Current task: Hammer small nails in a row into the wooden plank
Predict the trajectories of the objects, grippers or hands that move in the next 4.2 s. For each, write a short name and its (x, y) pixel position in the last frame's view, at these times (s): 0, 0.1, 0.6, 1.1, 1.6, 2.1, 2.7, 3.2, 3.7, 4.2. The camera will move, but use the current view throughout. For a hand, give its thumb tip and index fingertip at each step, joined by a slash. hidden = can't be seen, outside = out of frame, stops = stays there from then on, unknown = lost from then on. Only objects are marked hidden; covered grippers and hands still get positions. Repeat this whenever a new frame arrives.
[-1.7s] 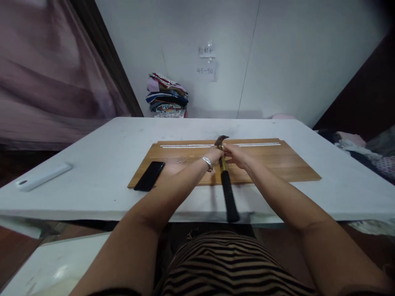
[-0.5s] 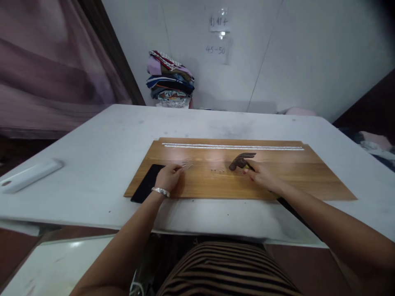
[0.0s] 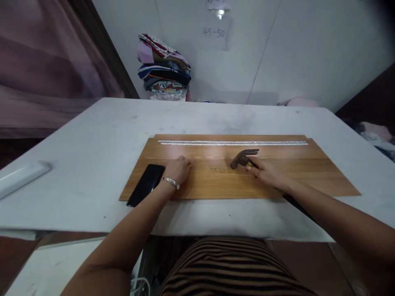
claw hammer with black and yellow handle: (243, 158) (243, 159) (243, 159) (242, 161) (242, 160) (241, 161) (254, 153) (261, 156) (262, 157) (257, 159)
small metal nail: hidden hidden hidden hidden hidden hidden (233, 162) (241, 165) (240, 166) (242, 168)
left hand: (190, 164)/(188, 167) (189, 163)/(188, 167) (189, 166)/(190, 168) (190, 167)/(190, 171) (191, 167)/(191, 170) (191, 167)/(192, 170) (229, 165)/(228, 166) (237, 167)/(238, 169) stops
right hand: (246, 168)/(241, 165) (246, 168)/(240, 166) (247, 169)/(241, 166) (246, 170)/(238, 165) (245, 170)/(237, 164) (245, 169)/(239, 166) (258, 163)/(255, 164) (264, 166)/(260, 164) (265, 167)/(259, 165) (261, 169)/(254, 166)

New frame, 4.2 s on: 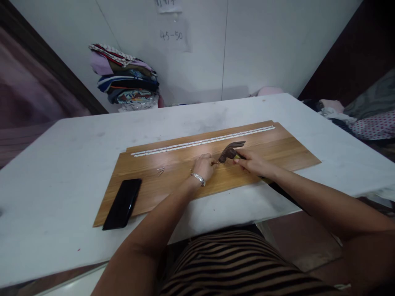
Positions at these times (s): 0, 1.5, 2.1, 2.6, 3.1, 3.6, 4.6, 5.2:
claw hammer with black and yellow handle: (230, 152) (223, 153) stops
left hand: (216, 165)/(217, 165) (188, 162)/(186, 158) stops
right hand: (234, 161)/(230, 159) (230, 161)/(226, 161) (228, 161)/(225, 162) (227, 162)/(223, 161) stops

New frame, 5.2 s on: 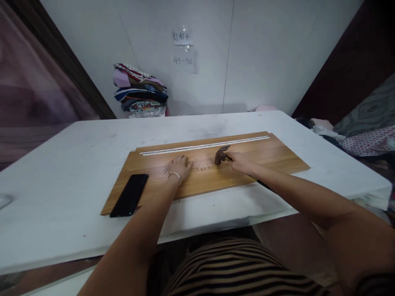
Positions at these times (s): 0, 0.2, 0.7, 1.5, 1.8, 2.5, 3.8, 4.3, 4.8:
claw hammer with black and yellow handle: (221, 155) (221, 154) (221, 154) (222, 155) (222, 155) (221, 154) (221, 155) (221, 154) (218, 139)
left hand: (190, 162)/(188, 159) (191, 162)/(188, 159) (191, 162)/(188, 159) (189, 162)/(188, 160) (188, 162)/(189, 160) (187, 161)/(188, 161) (187, 161)/(188, 160) (187, 161)/(188, 160) (215, 149)/(214, 148)
right hand: (225, 163)/(222, 162) (226, 162)/(221, 161) (225, 162)/(221, 161) (226, 163)/(222, 161) (226, 163)/(222, 162) (226, 163)/(222, 161) (225, 163)/(221, 162) (226, 162)/(222, 159) (214, 143)/(216, 146)

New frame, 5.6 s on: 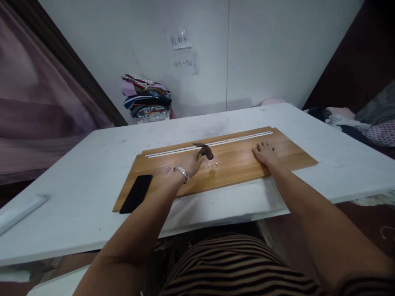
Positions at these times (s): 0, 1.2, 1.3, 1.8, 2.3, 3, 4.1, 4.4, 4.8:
claw hammer with black and yellow handle: (205, 150) (213, 154) stops
left hand: (205, 156)/(202, 159) (212, 160)/(209, 162) stops

